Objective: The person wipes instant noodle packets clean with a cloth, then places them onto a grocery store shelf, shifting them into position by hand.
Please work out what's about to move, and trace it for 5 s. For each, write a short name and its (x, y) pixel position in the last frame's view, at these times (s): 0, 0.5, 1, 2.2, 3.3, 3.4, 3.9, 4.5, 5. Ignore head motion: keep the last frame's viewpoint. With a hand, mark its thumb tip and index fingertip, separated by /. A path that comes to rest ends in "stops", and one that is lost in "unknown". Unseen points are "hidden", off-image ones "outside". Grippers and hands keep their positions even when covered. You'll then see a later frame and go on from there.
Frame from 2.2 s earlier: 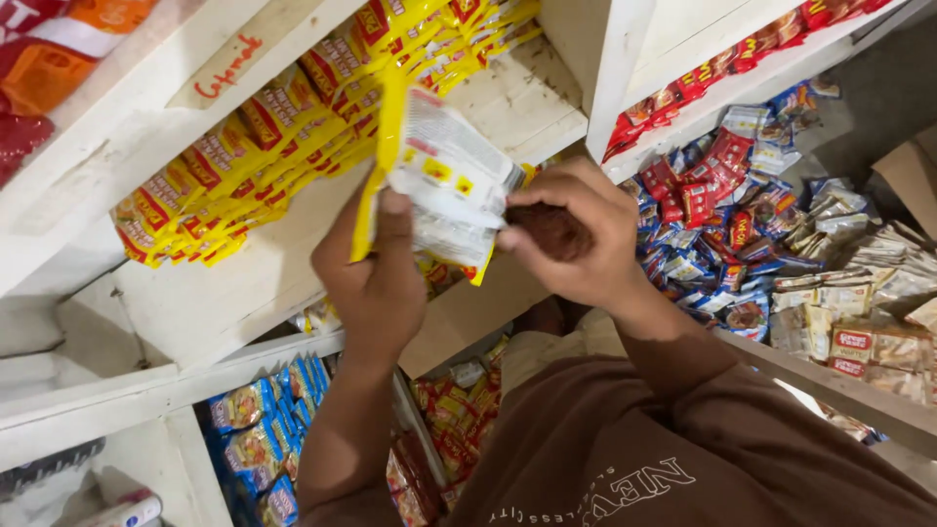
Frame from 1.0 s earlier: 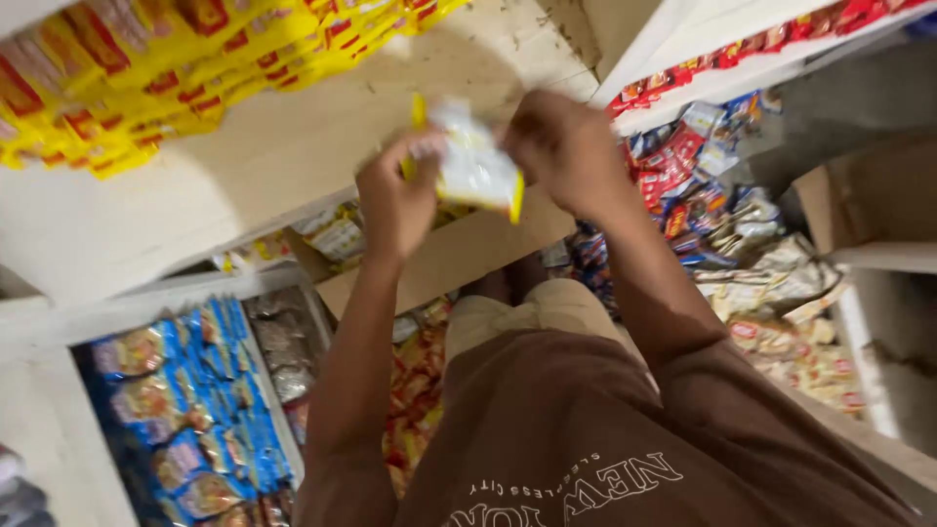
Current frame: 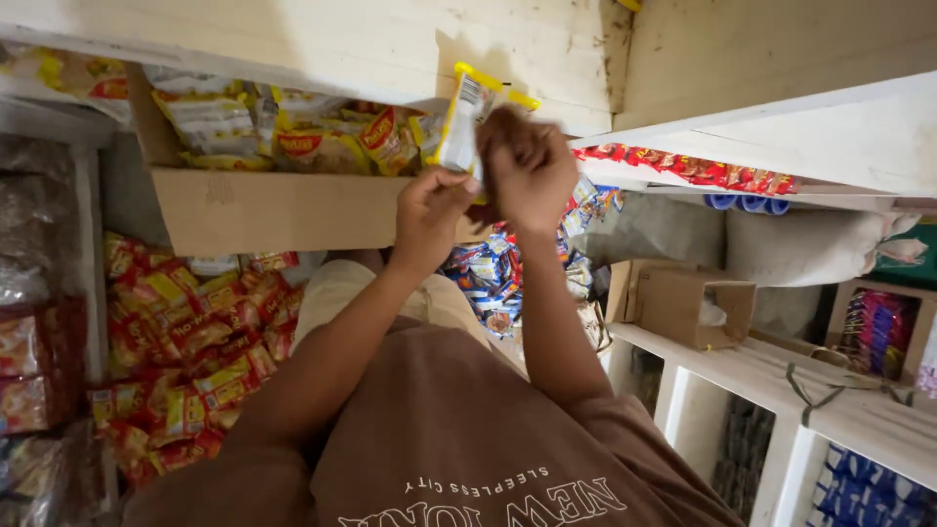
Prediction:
yellow instant noodle packet: (471, 120) (482, 211) (468, 241) (462, 207) (528, 116) (546, 117) (552, 143) (538, 175) (579, 214)
brown cloth: (505, 158) (541, 181) (534, 216) (515, 214) (604, 228) (612, 234) (676, 270) (597, 274) (671, 280)
left hand: (471, 188)/(467, 190) (470, 253)/(462, 248) (452, 241)/(464, 209) (476, 230)/(469, 175) (531, 164)/(536, 114) (539, 155)/(545, 105) (540, 164)/(552, 126) (510, 192)/(519, 156) (593, 254)/(581, 213)
right hand: (504, 138)/(520, 143) (536, 157)/(552, 151) (532, 197)/(551, 183) (512, 187)/(526, 164) (586, 235)/(625, 195) (589, 236)/(634, 199) (645, 252)/(713, 229) (572, 265)/(611, 241) (657, 248)/(708, 232)

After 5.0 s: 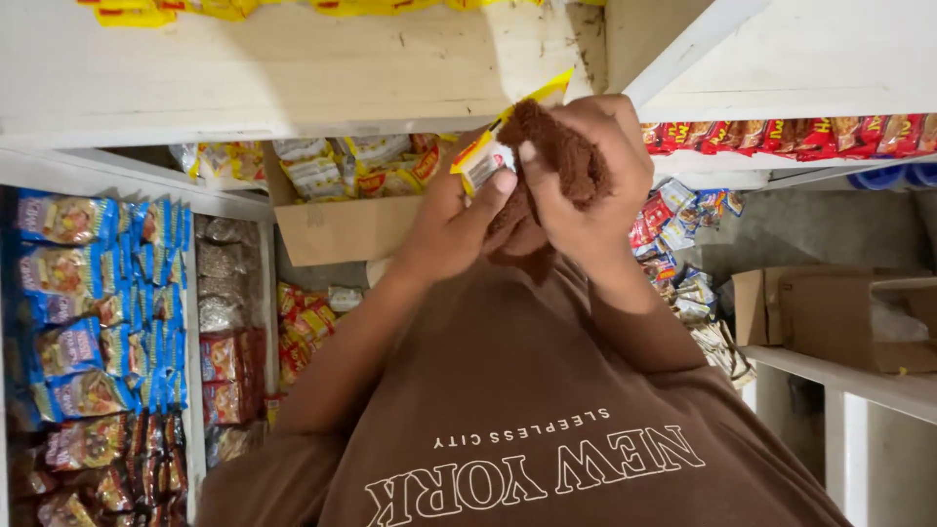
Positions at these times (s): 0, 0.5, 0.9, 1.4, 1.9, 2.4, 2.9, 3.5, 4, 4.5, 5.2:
yellow instant noodle packet: (495, 143) (462, 111) (462, 110) (449, 102) (447, 108) (455, 111) (470, 127) (491, 211) (503, 182) (418, 129) (406, 178)
brown cloth: (548, 168) (542, 194) (557, 187) (496, 224) (533, 188) (547, 187) (538, 153) (567, 176) (553, 194) (467, 203) (490, 172)
left hand: (505, 170)/(507, 148) (409, 119)/(443, 84) (392, 116)/(447, 77) (464, 146)/(451, 105) (455, 151)/(447, 105) (452, 140)/(453, 94) (452, 148)/(471, 109) (500, 230)/(502, 155) (483, 256)/(492, 157) (424, 209)/(460, 164) (343, 164)/(425, 122)
right hand: (531, 145)/(553, 116) (523, 195)/(534, 159) (539, 174)/(556, 149) (471, 233)/(486, 189) (513, 191)/(529, 148) (523, 176)/(544, 143) (529, 163)/(548, 104) (501, 229)/(524, 125) (498, 253)/(598, 174) (439, 305)/(412, 253) (519, 150)/(504, 136)

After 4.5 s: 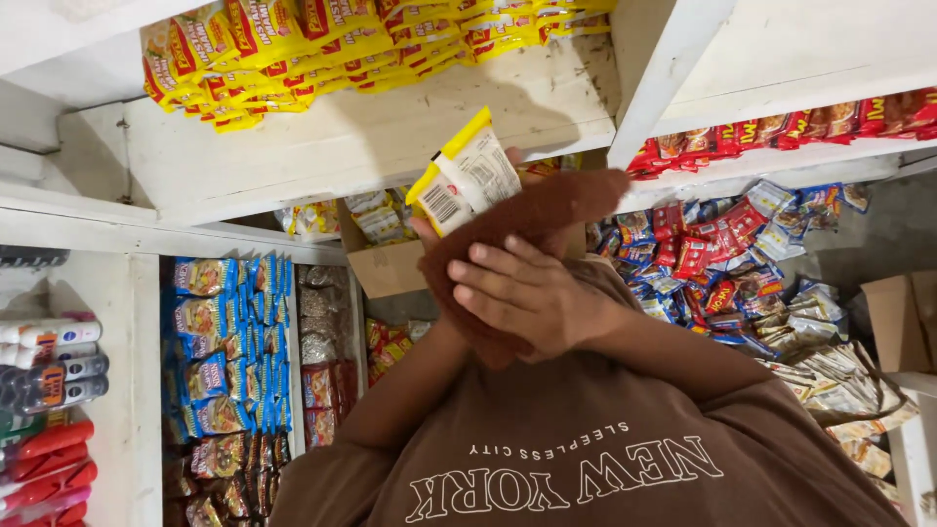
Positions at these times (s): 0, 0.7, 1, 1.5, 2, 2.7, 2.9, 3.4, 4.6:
yellow instant noodle packet: (468, 183) (459, 225) (467, 215) (458, 225) (484, 283) (521, 179) (525, 207) (506, 199) (190, 114)
brown cloth: (512, 242) (539, 210) (525, 211) (512, 190) (532, 179) (591, 156) (590, 186) (590, 228) (604, 254)
left hand: (478, 250)/(510, 207) (405, 221)/(470, 178) (445, 214)/(450, 191) (404, 223)/(450, 175) (461, 237)/(468, 202) (473, 193)/(465, 176) (494, 236)/(493, 210) (462, 218)/(457, 219) (198, 114)/(206, 126)
right hand: (495, 335)/(465, 289) (562, 188)/(549, 177) (530, 275)/(527, 222) (522, 224)/(521, 180) (492, 254)/(495, 201) (554, 185)/(563, 151) (564, 185)/(563, 165) (610, 178)/(609, 160) (625, 220)/(629, 199)

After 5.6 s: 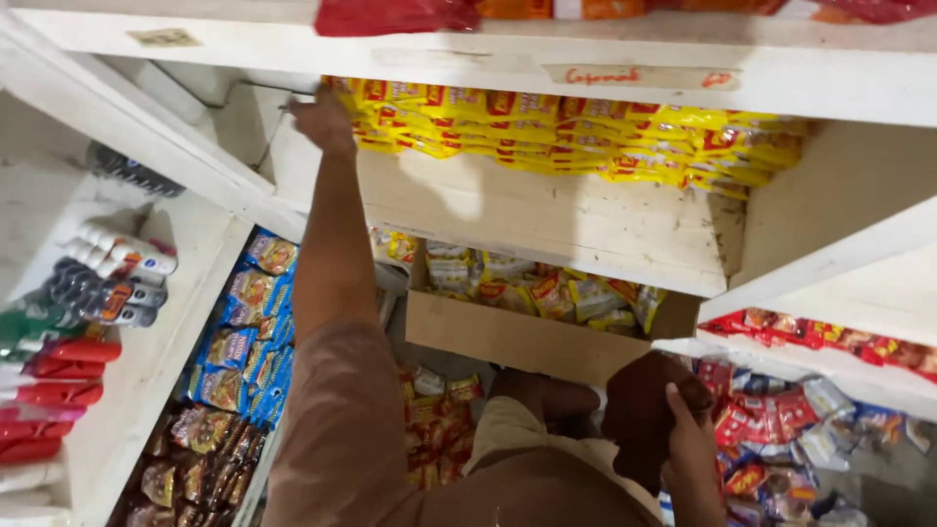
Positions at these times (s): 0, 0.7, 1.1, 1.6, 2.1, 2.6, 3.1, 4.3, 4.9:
yellow instant noodle packet: (340, 91) (322, 83) (314, 92) (323, 105) (343, 118) hidden hidden hidden hidden
brown cloth: (647, 413) (609, 397) (614, 378) (614, 269) (596, 255) (592, 246) stops
left hand: (327, 81)/(312, 86) (400, 63)/(374, 35) (403, 75)/(388, 44) (303, 146)/(337, 129) (334, 102)/(349, 123) (376, 121)/(400, 89) (371, 125)/(390, 93) (388, 113)/(420, 81) (488, 123)/(509, 108)
right hand: (672, 388)/(679, 376) (629, 371)/(625, 367) (630, 357)/(635, 346) (634, 253)/(645, 249) (614, 224)/(627, 235) (610, 217)/(623, 228) (611, 219)/(623, 227) (614, 223)/(626, 229) (611, 228)/(624, 232)

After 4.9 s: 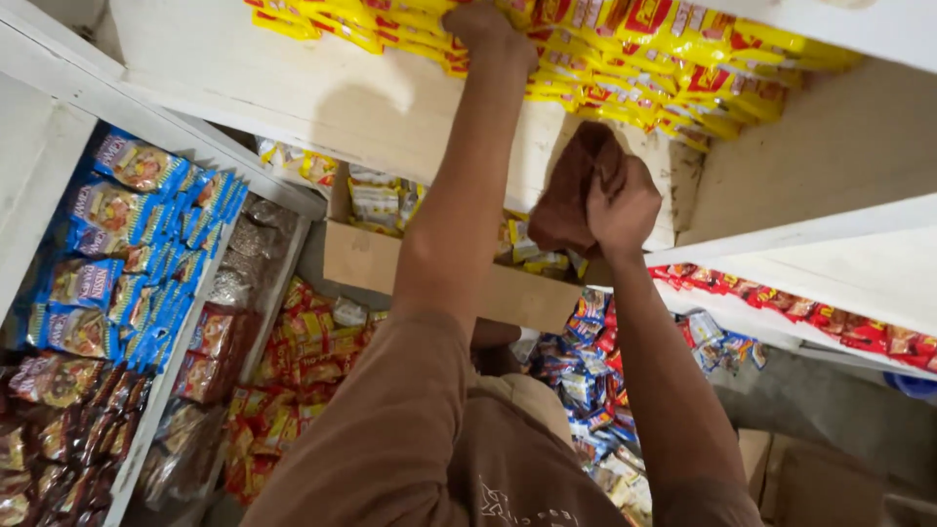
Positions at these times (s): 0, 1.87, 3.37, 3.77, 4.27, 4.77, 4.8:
brown cloth: (574, 190) (633, 178) (606, 187) stops
left hand: (458, 8)/outside (603, 37)/(635, 31) (755, 141)/(711, 124) (719, 131)/(672, 105) (689, 135)/(640, 116) (607, 72)/(588, 57) (607, 69)/(591, 56)
right hand: (600, 170)/(615, 176) (641, 178)/(671, 162) (621, 172)/(650, 157) (624, 172)/(650, 160) (628, 170)/(652, 160) (628, 173)/(654, 167) (628, 172)/(653, 168)

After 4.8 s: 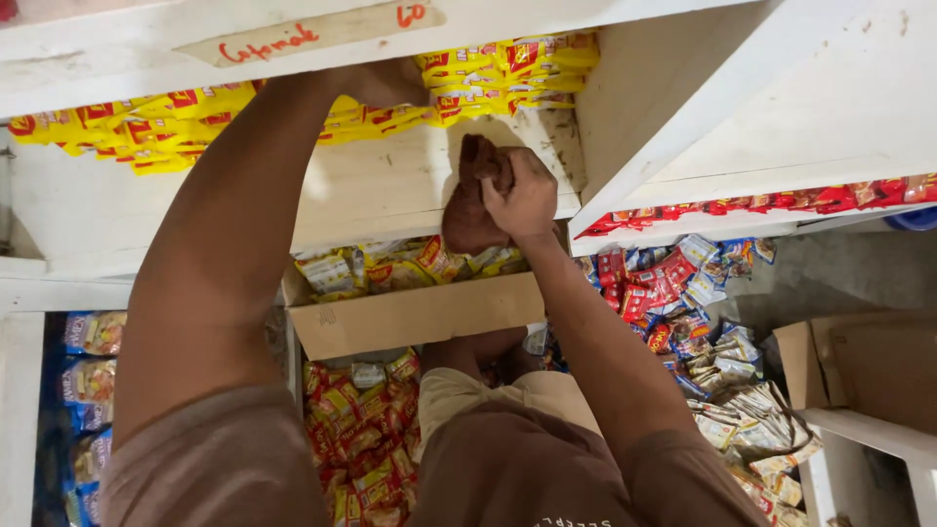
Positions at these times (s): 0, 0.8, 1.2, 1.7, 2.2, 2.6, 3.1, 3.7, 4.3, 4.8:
yellow instant noodle packet: (38, 127) (38, 127) (38, 127) (38, 127) (57, 139) (36, 133) stops
left hand: (422, 93)/(408, 87) (360, 131)/(351, 131) (277, 143)/(268, 125) (161, 146)/(166, 133) (73, 117)/(103, 141) (60, 156)/(105, 124) (34, 147)/(71, 94) (129, 83)/(175, 79) (195, 103)/(227, 77) (262, 91)/(291, 55)

